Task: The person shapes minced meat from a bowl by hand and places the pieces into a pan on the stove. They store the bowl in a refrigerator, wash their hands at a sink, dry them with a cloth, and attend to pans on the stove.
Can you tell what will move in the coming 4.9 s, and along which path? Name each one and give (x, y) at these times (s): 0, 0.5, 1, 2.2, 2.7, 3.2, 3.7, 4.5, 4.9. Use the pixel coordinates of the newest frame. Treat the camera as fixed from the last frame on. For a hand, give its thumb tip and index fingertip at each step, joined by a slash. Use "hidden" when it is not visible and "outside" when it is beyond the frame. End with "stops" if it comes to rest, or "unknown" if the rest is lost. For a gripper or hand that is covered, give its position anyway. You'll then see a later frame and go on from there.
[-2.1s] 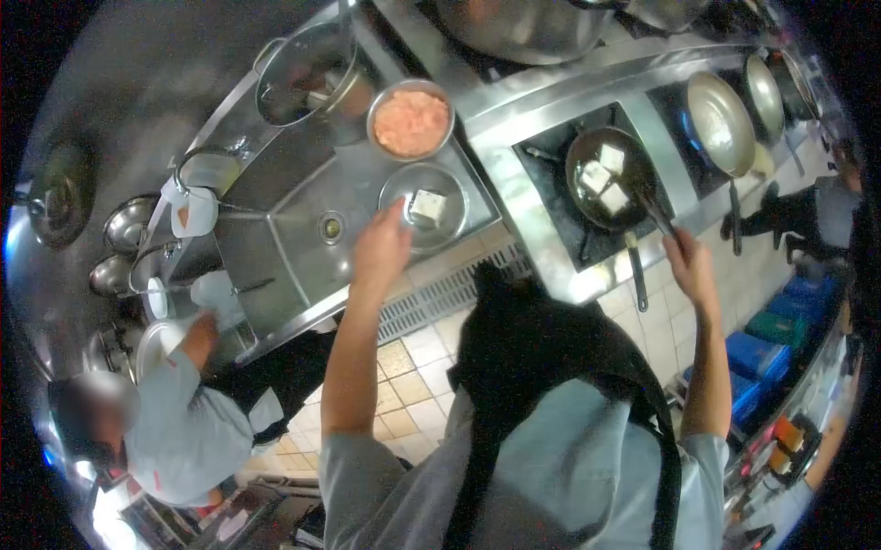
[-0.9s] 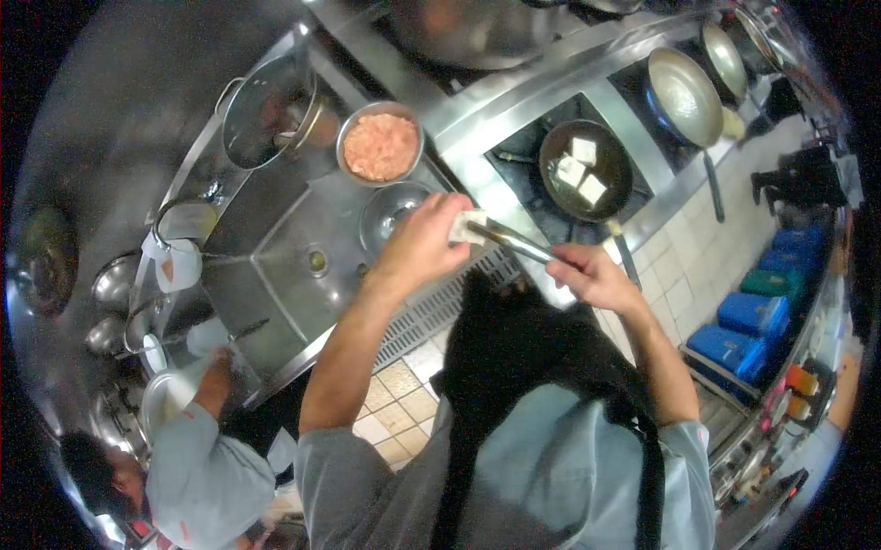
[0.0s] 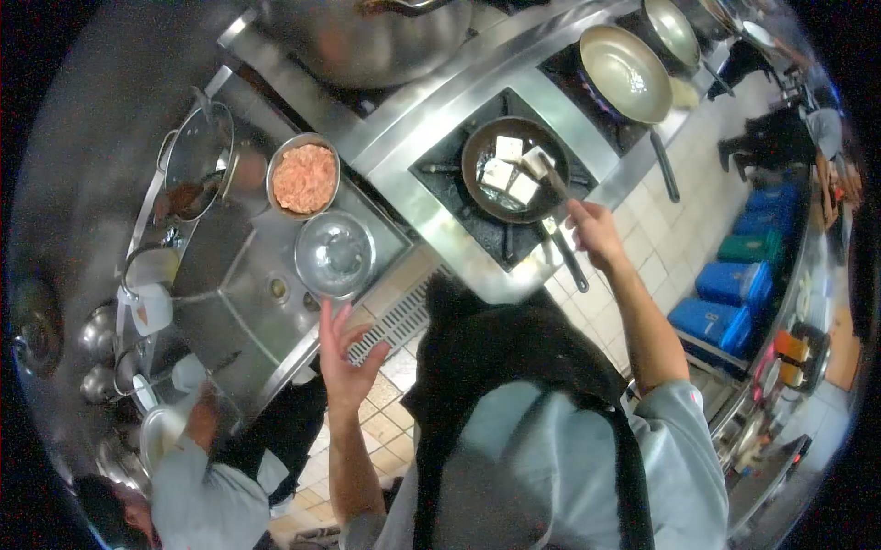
metal tongs: (557, 184) (553, 177) (556, 168) (557, 179) (546, 211) (523, 195) (536, 205) (464, 225) (355, 259)
shiny steel mixing bowl: (335, 254) (335, 254) (335, 254) (335, 254) (335, 254) (335, 254) (335, 254) (340, 274) (286, 331)
left hand: (384, 345)/(326, 302) (359, 366)/(317, 339) (356, 392)/(317, 358) (341, 388)/(298, 353) (348, 389)/(300, 350) (343, 393)/(300, 352) (337, 394)/(292, 348) (327, 283)/(322, 278) (293, 362)/(279, 346)
right hand: (574, 201)/(568, 215) (570, 196)/(577, 200) (576, 188)/(584, 194) (581, 195)/(591, 198) (574, 228)/(577, 223) (559, 218)/(565, 216) (565, 225)/(572, 224) (491, 236)/(492, 219) (387, 274)/(381, 256)

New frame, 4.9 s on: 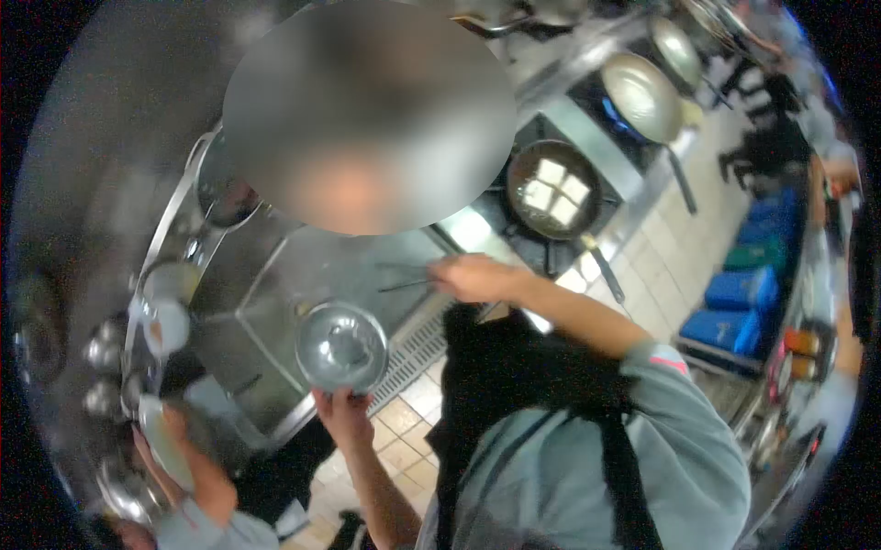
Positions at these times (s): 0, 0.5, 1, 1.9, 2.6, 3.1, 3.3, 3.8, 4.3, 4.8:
metal tongs: (407, 276) hidden hidden hidden hidden hidden hidden (394, 255) stops
shiny steel mixing bowl: (341, 349) (493, 279) (657, 441) (643, 534) outside outside hidden hidden hidden hidden
left hand: (347, 383)/(327, 367) (434, 310)/(430, 276) (629, 432)/(649, 405) (637, 518)/(655, 500) (598, 446)/(592, 429) (548, 471)/(538, 469) (537, 469)/(524, 468) (491, 450)/(493, 442) (479, 374)/(472, 357) (372, 248)/(369, 247)
right hand: (446, 289)/(437, 272) (543, 299)/(538, 274) (615, 433)/(612, 432) (617, 532)/(619, 525) outside outside/(670, 549) (670, 530)/(671, 525) (681, 453)/(677, 448) (681, 405)/(677, 404) (703, 337)/(698, 337)

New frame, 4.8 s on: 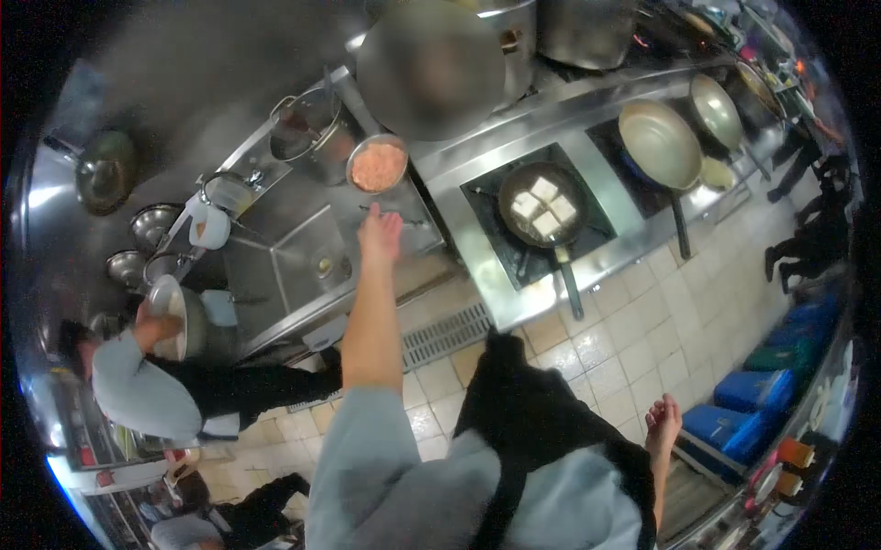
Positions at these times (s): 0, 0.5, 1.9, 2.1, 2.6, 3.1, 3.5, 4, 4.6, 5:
steel bowl of minced meat: (377, 165) (378, 162) (641, 244) (642, 238) stops
left hand: (374, 205)/(378, 209) (374, 183)/(377, 174) (634, 264)/(626, 253) (636, 257)/(627, 248) (649, 251)/(636, 244) (649, 256)/(632, 250) (648, 250)/(635, 246) (643, 252)/(630, 248) (644, 243)/(624, 232) (641, 243)/(620, 233)
right hand: (669, 396)/(666, 396) (636, 380)/(635, 376) (682, 237)/(678, 232) (698, 237)/(695, 230) (731, 227)/(724, 220) (720, 215)/(716, 209) (733, 206)/(728, 199) (734, 198)/(730, 177) (645, 241)/(636, 202) (642, 236)/(633, 220)

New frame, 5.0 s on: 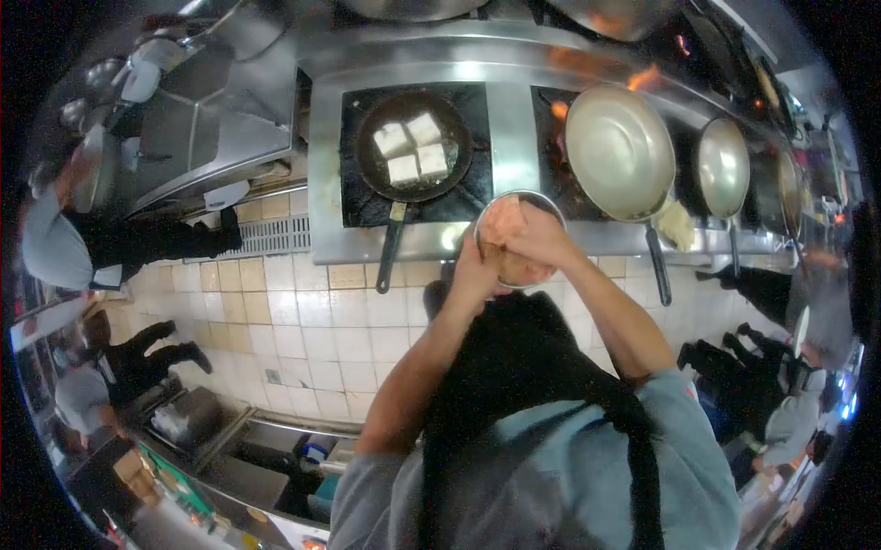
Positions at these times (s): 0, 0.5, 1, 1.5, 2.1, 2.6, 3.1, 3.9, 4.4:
left hand: (500, 247)/(484, 221) (499, 261)/(490, 230) (507, 250)/(487, 230) (512, 252)/(495, 227) (512, 236)/(515, 215) (516, 227)/(519, 212) (516, 215)/(515, 204) (555, 259)/(564, 238) (512, 206)/(520, 207)
right hand: (506, 240)/(512, 214) (529, 257)/(512, 237) (531, 257)/(529, 250) (508, 238)/(499, 229) (548, 250)/(548, 220) (543, 254)/(548, 223) (545, 255)/(550, 222) (557, 247)/(548, 246) (559, 249)/(551, 245)

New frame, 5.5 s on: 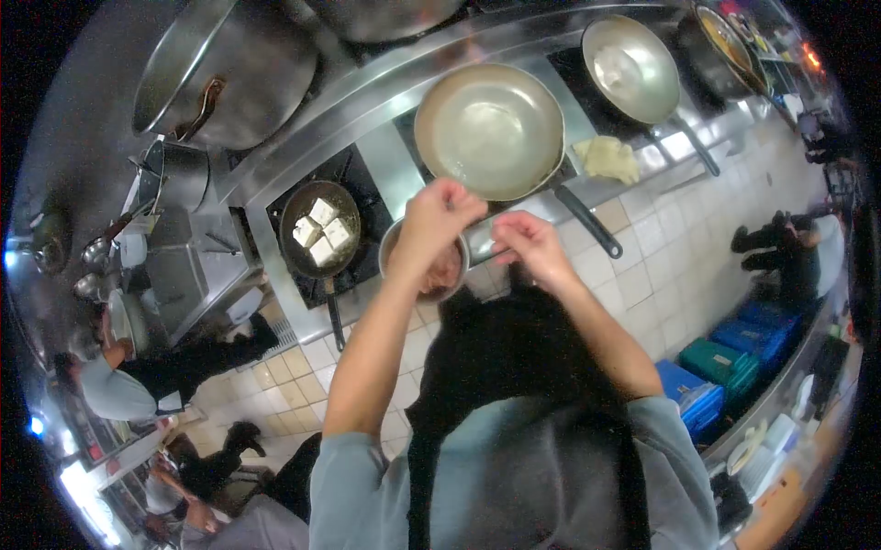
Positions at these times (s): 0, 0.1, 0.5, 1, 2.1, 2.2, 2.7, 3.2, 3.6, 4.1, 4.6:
small piece of minced meat: (465, 203) (468, 181) (464, 154) stops
small piece of minced meat: hidden hidden hidden hidden (415, 264) (414, 267) (416, 283) (424, 270) (436, 272) (420, 280) (429, 284)
left hand: (482, 210)/(464, 197) (481, 190)/(463, 177) (408, 249)/(402, 242) (385, 248)/(384, 239) (417, 270)/(408, 252) (417, 269)/(410, 251) (404, 261)/(398, 245) (394, 272)/(393, 258) (372, 255)/(369, 248) (414, 274)/(414, 262) (435, 281)/(429, 261)
right hand: (500, 230)/(494, 225) (506, 233)/(501, 228) (479, 255)/(475, 251) (431, 276)/(430, 271) (433, 250)/(423, 250) (430, 253)/(419, 252) (428, 252)/(415, 256) (433, 264)/(428, 256) (442, 270)/(438, 263) (437, 258)/(427, 260) (444, 260)/(432, 258)

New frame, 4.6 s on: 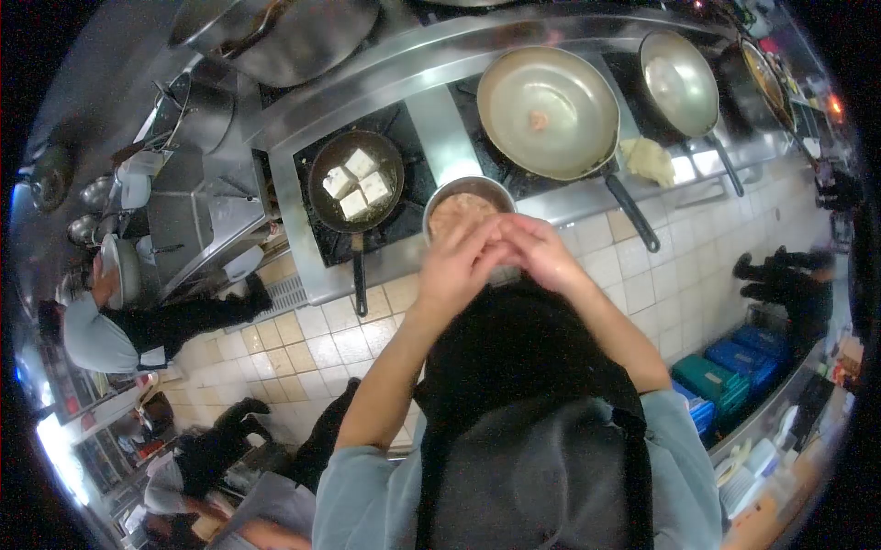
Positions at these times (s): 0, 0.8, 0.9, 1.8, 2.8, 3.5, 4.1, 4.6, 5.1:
small piece of minced meat: (496, 243) hidden hidden (551, 130) stops
left hand: (497, 243)/(495, 221) (579, 119)/(563, 137) (565, 107)/(560, 134) (437, 225)/(436, 214) (435, 202)/(442, 195) (476, 224)/(469, 208) (492, 238)/(483, 217) (508, 250)/(497, 216) (492, 230)/(486, 201)
right hand: (505, 224)/(487, 222) (570, 229)/(554, 221) (569, 230)/(554, 221) (478, 246)/(476, 223) (495, 232)/(493, 212) (502, 220)/(493, 218) (498, 222)/(488, 219) (500, 219)/(484, 221) (526, 203)/(491, 211)

